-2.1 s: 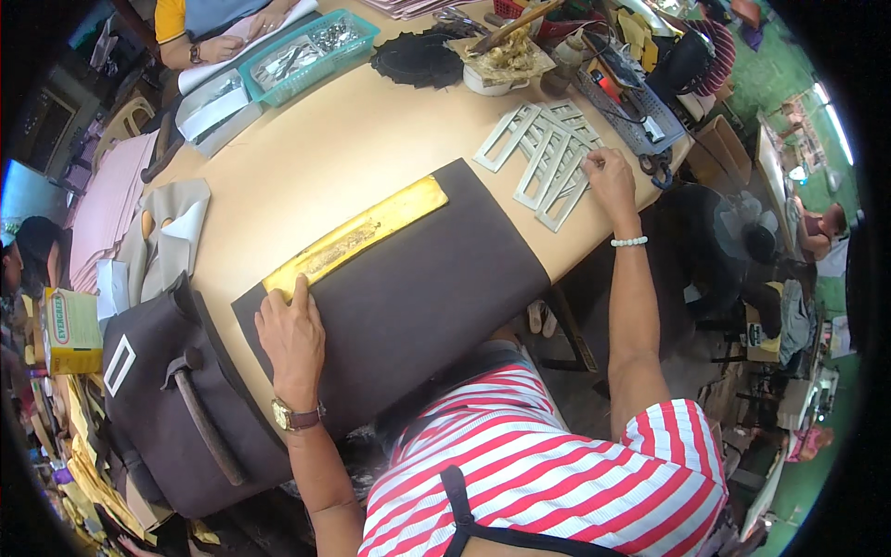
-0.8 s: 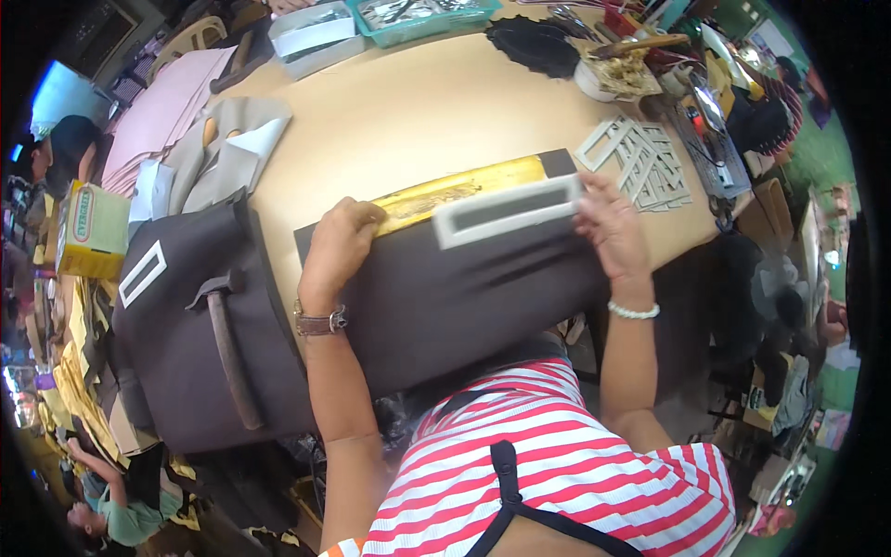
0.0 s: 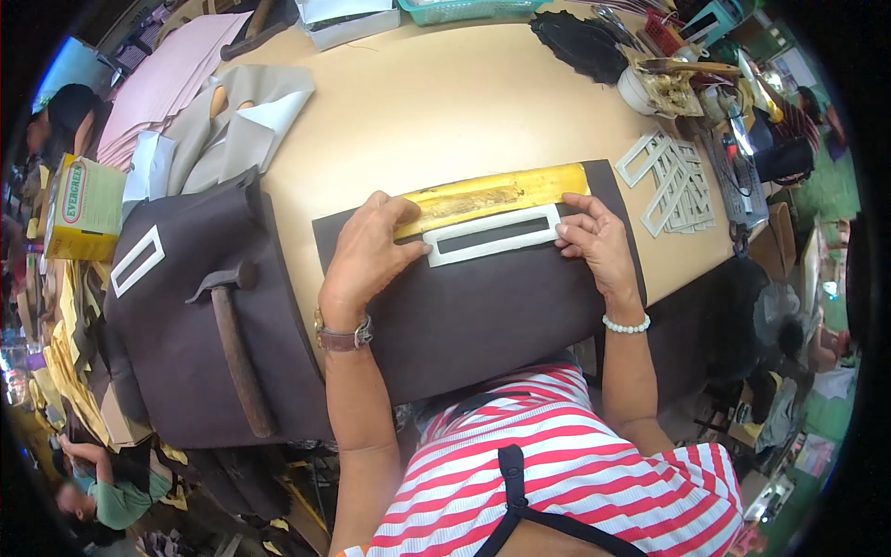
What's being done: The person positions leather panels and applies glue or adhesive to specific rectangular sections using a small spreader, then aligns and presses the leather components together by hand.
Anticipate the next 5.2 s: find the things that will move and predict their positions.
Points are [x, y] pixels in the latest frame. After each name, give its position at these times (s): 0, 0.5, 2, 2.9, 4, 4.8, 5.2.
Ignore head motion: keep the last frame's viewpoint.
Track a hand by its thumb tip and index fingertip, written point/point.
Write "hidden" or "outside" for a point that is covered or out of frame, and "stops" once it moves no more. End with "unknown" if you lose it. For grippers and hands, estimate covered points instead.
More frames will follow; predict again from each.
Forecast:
white rectangular slotted frame: [493, 235] [490, 236] [486, 231] [487, 228] [494, 233] [109, 350] [138, 256]
dark brown leather panel: [476, 292] [476, 292] [476, 292] [476, 292] [487, 279] [212, 421] [218, 358]
yellow guide strip: [487, 198] [488, 200] [477, 100] stops
left hand: [422, 247]/[410, 215] [420, 249]/[410, 214] [420, 283]/[432, 248] [427, 286]/[428, 243] [399, 298]/[386, 269] [88, 415]/[68, 402] [108, 298]/[95, 295]
right hand: [560, 226]/[564, 200] [557, 227]/[570, 202] [481, 259]/[479, 212] [535, 258]/[521, 222] [601, 178]/[597, 156] [172, 213]/[159, 159] [212, 156]/[210, 112]

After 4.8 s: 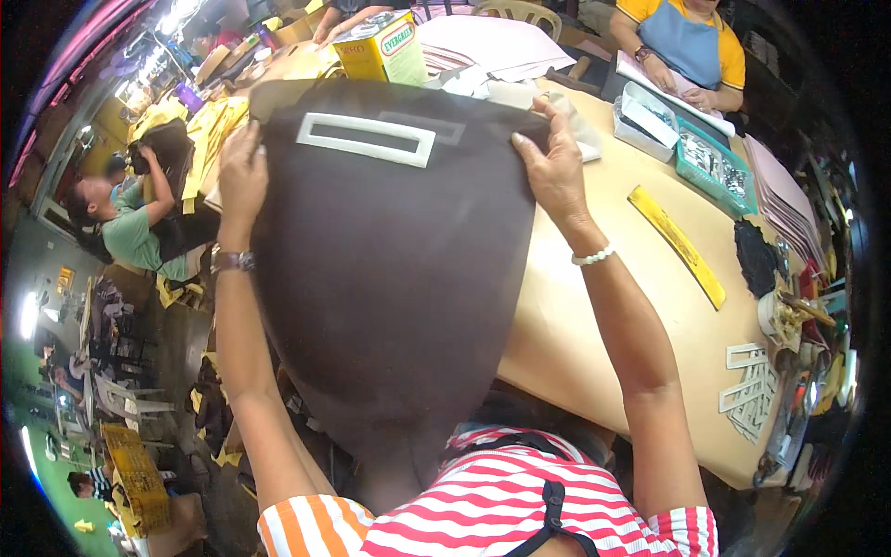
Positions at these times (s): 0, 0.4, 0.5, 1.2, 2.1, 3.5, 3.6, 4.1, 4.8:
white rectangular slotted frame: [366, 139] [415, 125] [418, 127] [432, 129] stops
dark brown leather panel: [390, 258] [403, 237] [404, 236] [410, 229] [424, 213] stops
claw hammer with wooden handle: hidden hidden hidden hidden [442, 235] [440, 254] stops
shiny foil candy wrapper: hidden hidden hidden hidden hidden [799, 452] [770, 429] [690, 434] [781, 468]
left hand: [256, 149]/[250, 123] [344, 122]/[333, 109] [353, 119]/[338, 105] [449, 136]/[422, 114] [407, 137]/[413, 123] [629, 334]/[646, 297] [655, 382]/[675, 350] [673, 432]/[674, 429] [665, 375]/[664, 372]
right hand: [513, 135]/[531, 102] [524, 131]/[542, 106] [524, 131]/[544, 106] [495, 229]/[496, 218] [456, 217]/[459, 197] [800, 446]/[802, 449] [776, 432]/[777, 431] [704, 442]/[709, 438] [778, 472]/[774, 474]

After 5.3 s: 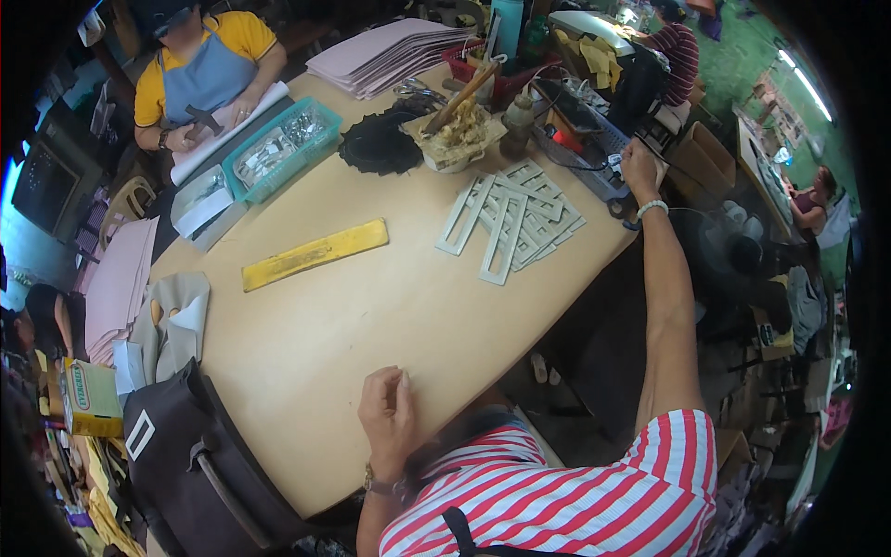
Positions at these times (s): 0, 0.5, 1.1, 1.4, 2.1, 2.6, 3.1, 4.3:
dark brown leather panel: hidden hidden hidden [615, 344] [635, 331] [635, 336] [642, 295] [379, 371]
left hand: [403, 379]/[399, 375] [402, 378]/[398, 372] [404, 379]/[399, 371] [404, 380]/[400, 372] [405, 379]/[401, 371] [403, 379]/[400, 371] [523, 382]/[497, 336] [457, 417]/[417, 371]
right hand: [623, 149]/[626, 150] [610, 152]/[613, 155] [651, 189]/[653, 191] [636, 291]/[648, 289] [599, 280]/[602, 270] [600, 283]/[601, 274] [713, 271]/[698, 250] [444, 398]/[438, 359]

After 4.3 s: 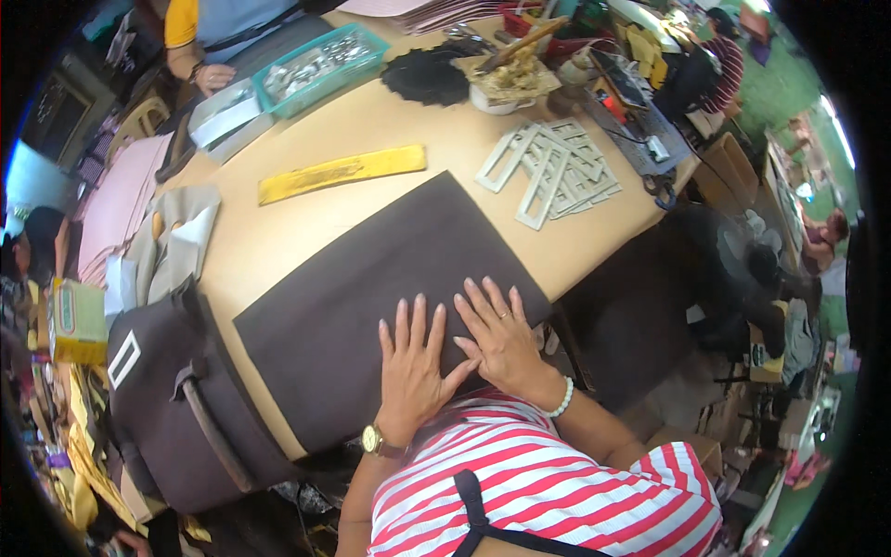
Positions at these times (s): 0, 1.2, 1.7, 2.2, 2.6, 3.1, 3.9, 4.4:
yellow guide strip: [343, 171] [343, 171] [317, 173] [378, 267] stops
left hand: [472, 362]/[438, 306] [482, 374]/[455, 317] [488, 369]/[455, 313] [482, 369]/[453, 316] [474, 373]/[445, 319] unknown
right hand: [461, 340]/[461, 297] [516, 117]/[533, 110] [351, 168]/[356, 152] [567, 131]/[569, 123] [650, 140]/[653, 133] [651, 131]/[657, 127] [643, 132]/[649, 132] [673, 125]/[676, 125]

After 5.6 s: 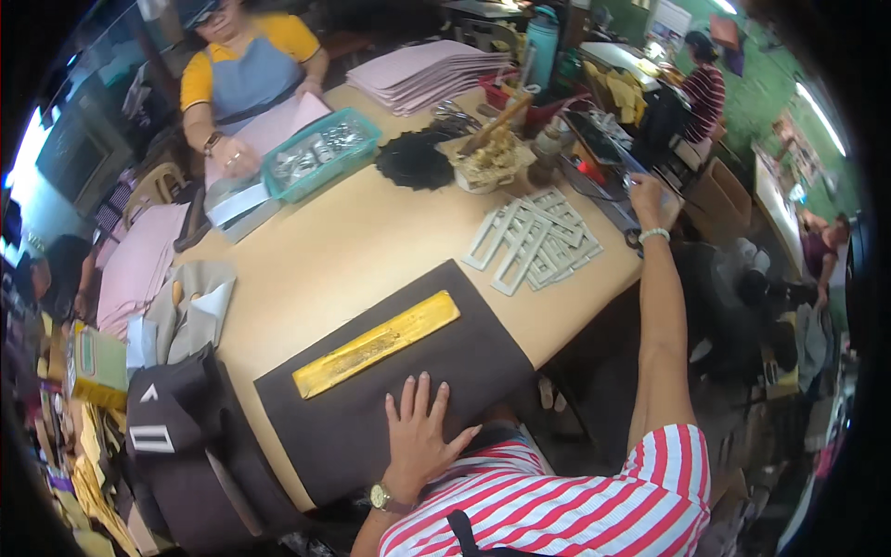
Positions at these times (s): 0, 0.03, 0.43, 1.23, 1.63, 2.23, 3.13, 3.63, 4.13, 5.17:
shiny foil candy wrapper: [629, 181] [625, 180] [632, 187] [531, 312] [465, 406] [478, 401] [665, 220] [635, 179] hidden hidden
left hand: [479, 429]/[448, 386] [476, 429]/[444, 388] [473, 429]/[442, 388] [478, 389]/[465, 361] [467, 412]/[459, 396] [481, 412]/[474, 385] [574, 521]/[611, 478] outside [463, 415]/[474, 353] [297, 389]/[332, 407]
right hand: [637, 183]/[635, 177] [631, 181]/[629, 175] [632, 183]/[634, 180] [538, 330]/[539, 305] [484, 409]/[472, 396] [500, 408]/[487, 396] [676, 232]/[683, 212] [644, 187]/[646, 171] [642, 201]/[650, 181] [489, 247]/[490, 217]

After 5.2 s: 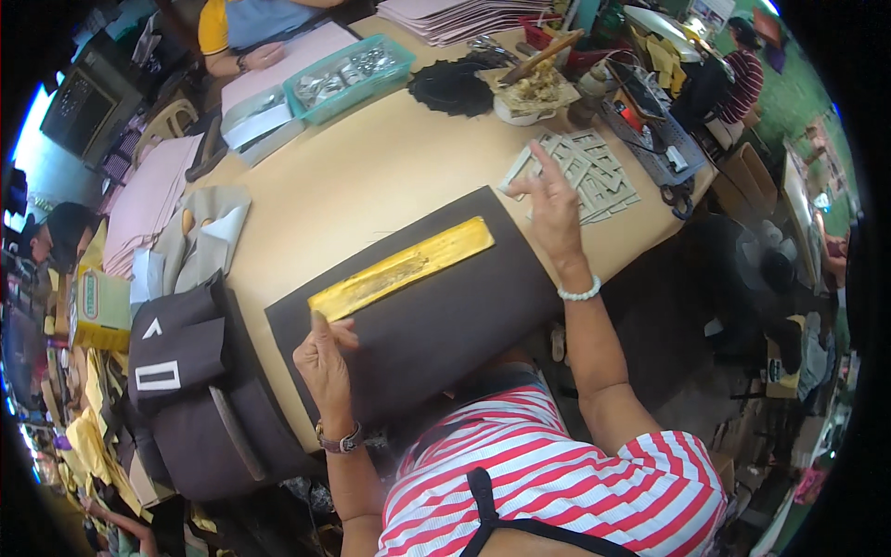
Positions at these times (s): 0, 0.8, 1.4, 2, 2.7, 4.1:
yellow guide strip: [401, 269] [401, 269] [401, 269] [401, 269] [403, 269] [383, 263]
pile of black leather pieces: [450, 86] [448, 87] [424, 120] [441, 102] [438, 87] [438, 87]
left hand: [312, 315]/[349, 336] [333, 256]/[315, 234] [418, 156]/[420, 143] [442, 146]/[429, 126] [342, 294]/[320, 268] [342, 339]/[326, 315]
right hand: [529, 175]/[532, 145] [449, 107]/[453, 103] [435, 130]/[448, 139] [480, 269]/[492, 224] [506, 257]/[509, 224] unknown

